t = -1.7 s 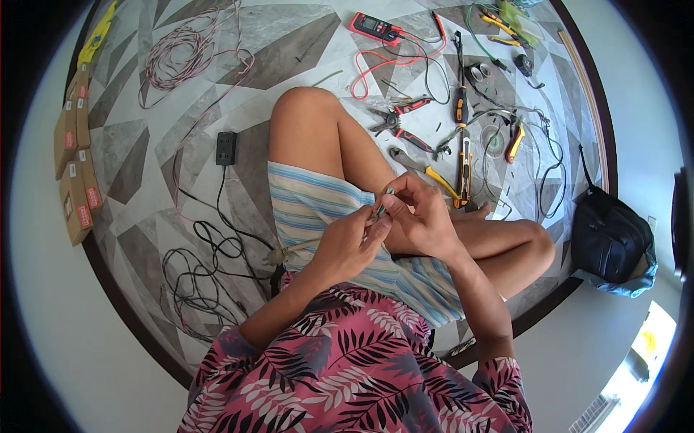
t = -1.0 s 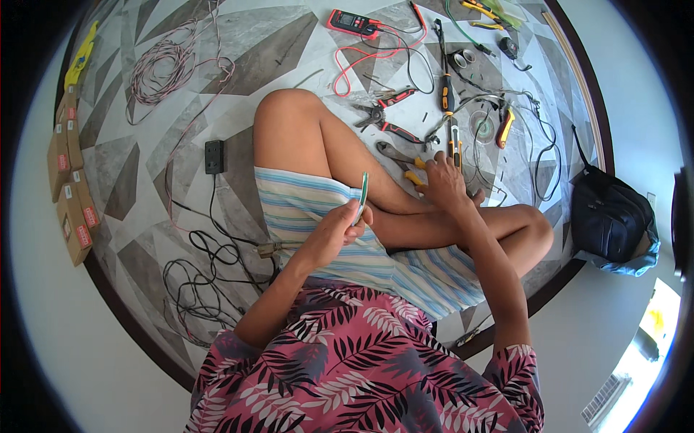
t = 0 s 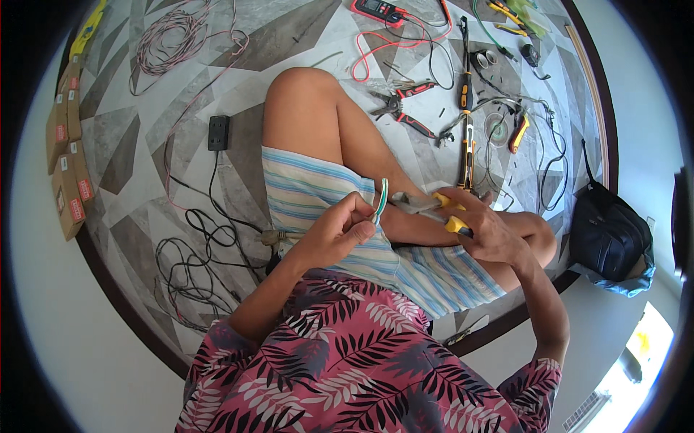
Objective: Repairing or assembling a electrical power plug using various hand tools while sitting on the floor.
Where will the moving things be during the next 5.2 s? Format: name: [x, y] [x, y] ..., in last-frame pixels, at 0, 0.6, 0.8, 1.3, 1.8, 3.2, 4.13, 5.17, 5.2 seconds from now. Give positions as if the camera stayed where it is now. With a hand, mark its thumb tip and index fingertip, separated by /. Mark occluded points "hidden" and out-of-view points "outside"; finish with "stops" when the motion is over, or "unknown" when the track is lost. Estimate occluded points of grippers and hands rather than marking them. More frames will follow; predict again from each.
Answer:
beige power cord with plug: [296, 236] [294, 235] [293, 235] [294, 235] [357, 183] [367, 200] [382, 210] [361, 227] [361, 228]
yellow-handled cutting pliers: [434, 211] [420, 224] [418, 224] [423, 230] [421, 176] [445, 154] [445, 154] [422, 149] [420, 150]
left hand: [373, 225]/[368, 219] [374, 234]/[370, 224] [375, 232]/[371, 225] [376, 234]/[369, 228] [362, 177]/[370, 167] [378, 209]/[390, 183] [381, 189]/[381, 196] [369, 190]/[373, 194] [370, 190]/[374, 194]
right hand: [465, 237]/[443, 215] [453, 248]/[422, 221] [453, 248]/[424, 221] [446, 248]/[437, 217] [422, 209]/[422, 197] [404, 198]/[407, 185] [392, 225]/[394, 215] [418, 170]/[426, 165] [421, 166]/[428, 161]

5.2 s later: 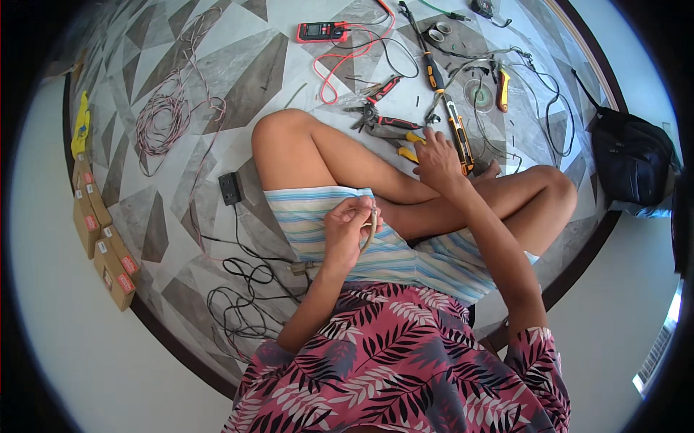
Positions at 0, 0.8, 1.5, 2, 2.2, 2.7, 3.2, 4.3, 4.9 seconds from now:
beige power cord with plug: [369, 236] [322, 265] [327, 265] [328, 265] [329, 266] [327, 265] [374, 253] [357, 234] [355, 227]
yellow-handled cutting pliers: [404, 145] [453, 216] [452, 221] [451, 225] [446, 228] [443, 221] [418, 152] [398, 147] [398, 147]
left hand: [365, 200]/[371, 201] [381, 220]/[385, 220] [386, 225]/[387, 225] [389, 228]/[389, 228] [387, 225]/[387, 227] [375, 210]/[380, 214] [381, 226]/[383, 219] [357, 230]/[338, 211] [360, 228]/[346, 208]
right hand: [415, 159]/[419, 152] [476, 224]/[468, 210] [476, 222]/[458, 205] [471, 220]/[456, 202] [472, 222]/[455, 204] [451, 226]/[451, 219] [434, 174]/[432, 157] [381, 237]/[386, 230] [364, 223]/[351, 203]

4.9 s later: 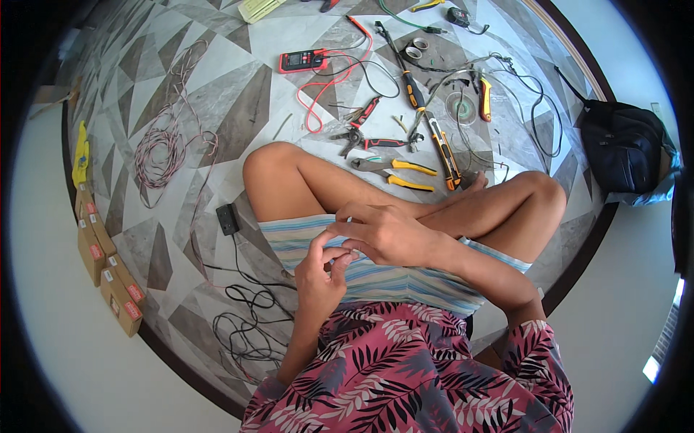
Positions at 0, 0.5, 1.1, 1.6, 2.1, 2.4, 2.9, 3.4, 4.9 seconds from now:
beige power cord with plug: [345, 251] [311, 230] [306, 224] [309, 224] [328, 231] [354, 247] [331, 242] stops
red and black wire stripper: [359, 134] [359, 134] [370, 135] [391, 117] [398, 175] [397, 212] [376, 196] [373, 214] [370, 197]
left hand: [350, 251]/[336, 233] [313, 237]/[311, 232] [311, 225]/[308, 219] [312, 227]/[311, 220] [330, 237]/[328, 229] [353, 250]/[353, 242] [344, 242]/[336, 226] [344, 237]/[340, 226] [336, 243]/[338, 232]
right hand: [352, 247]/[338, 229] [336, 203]/[328, 192] [385, 151]/[368, 115] [376, 125]/[378, 107] [398, 193]/[380, 185] [375, 238]/[372, 218] [356, 216]/[354, 197] [352, 222]/[350, 203] [353, 218]/[351, 211]

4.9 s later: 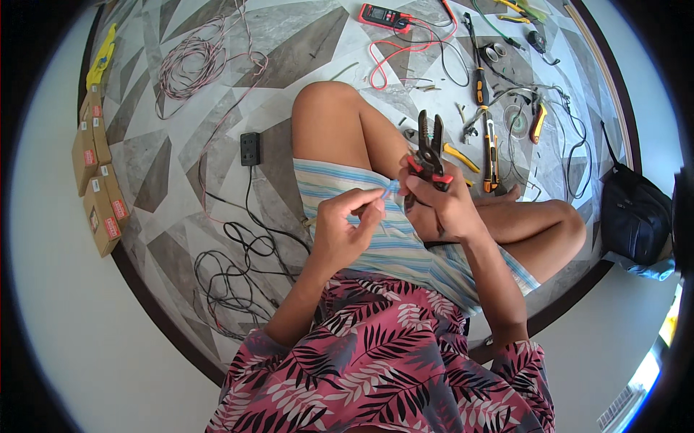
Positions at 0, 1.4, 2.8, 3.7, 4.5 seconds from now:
beige power cord with plug: [382, 198] [318, 220] [319, 216] [348, 186] [356, 192]
red and black wire stripper: [429, 169] [422, 218] [420, 215] [414, 199] [397, 216]
left hand: [384, 204]/[385, 193] [395, 197]/[396, 195] [421, 212]/[373, 208] [368, 177]/[365, 173] [373, 187]/[373, 183]
right hand: [410, 184]/[407, 176] [415, 238]/[408, 229] [413, 230]/[414, 225] [399, 213]/[396, 197] [388, 234]/[377, 225]

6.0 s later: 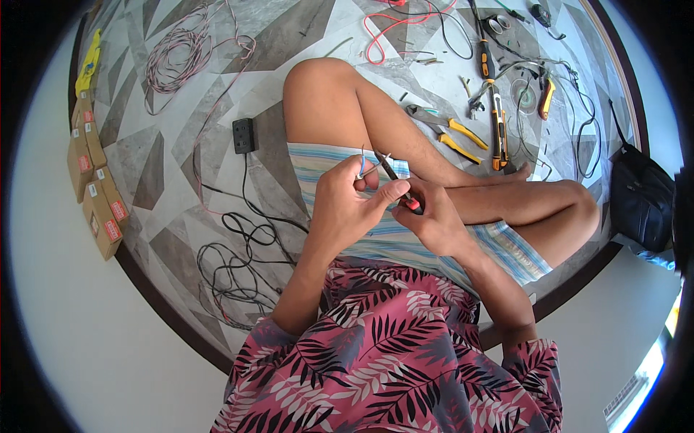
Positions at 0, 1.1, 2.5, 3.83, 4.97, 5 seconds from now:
beige power cord with plug: [362, 176] [291, 208] [260, 119] [275, 130] [345, 187] [343, 187]
red and black wire stripper: [406, 196] [465, 102] [458, 102] stops
red multimeter probe with lead: hidden outside outside outside [444, 76] [440, 91]
black multimeter probe with lead: hidden outside outside outside [444, 79] [435, 93]
left hand: [407, 184]/[366, 188] [259, 207]/[254, 201] [263, 124]/[254, 108] [278, 179]/[288, 170] [372, 236]/[375, 220] [365, 229]/[367, 212]
right hand: [398, 212]/[399, 201] [456, 103]/[470, 84] [419, 144]/[412, 132] [453, 22]/[455, 21] [447, 73]/[437, 64] [440, 97]/[428, 86]

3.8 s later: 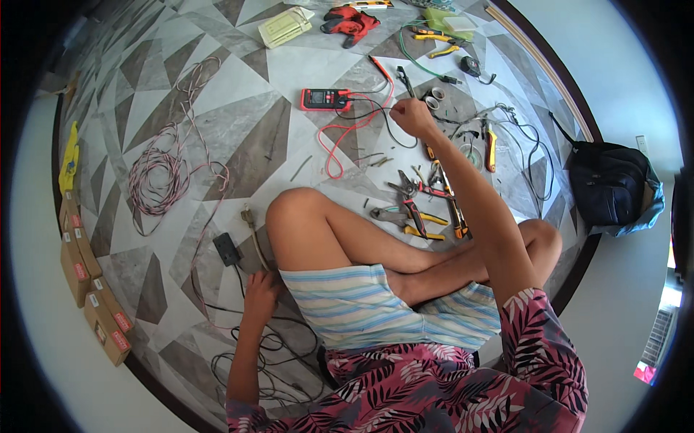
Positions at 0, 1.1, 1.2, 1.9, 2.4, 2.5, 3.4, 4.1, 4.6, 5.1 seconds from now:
beige power cord with plug: [260, 251] [333, 294] [331, 296] [324, 325] [324, 325] [326, 325] [322, 312] [328, 309] stops
red multimeter probe with lead: [381, 68] [394, 190] [392, 206] [361, 271] [340, 259] [339, 261] [332, 248] [401, 308] stops
black multimeter probe with lead: [376, 66] [394, 187] [389, 202] [338, 270] [315, 258] [314, 260] [309, 241] [309, 231] stops
left hand: [273, 294]/[279, 284] [364, 331]/[364, 318] [358, 327]/[356, 315] [270, 287]/[270, 260] [269, 274]/[293, 263] [271, 273]/[294, 262] [292, 239]/[287, 245] [288, 230]/[275, 233] stops
right hand: [392, 114]/[394, 110] [395, 183]/[385, 175] [393, 207]/[382, 198] [349, 279]/[356, 275] [333, 267]/[341, 262] [331, 268]/[337, 262] [327, 248]/[322, 237] [393, 317]/[385, 315] [393, 323]/[391, 317] [397, 317]/[393, 313]

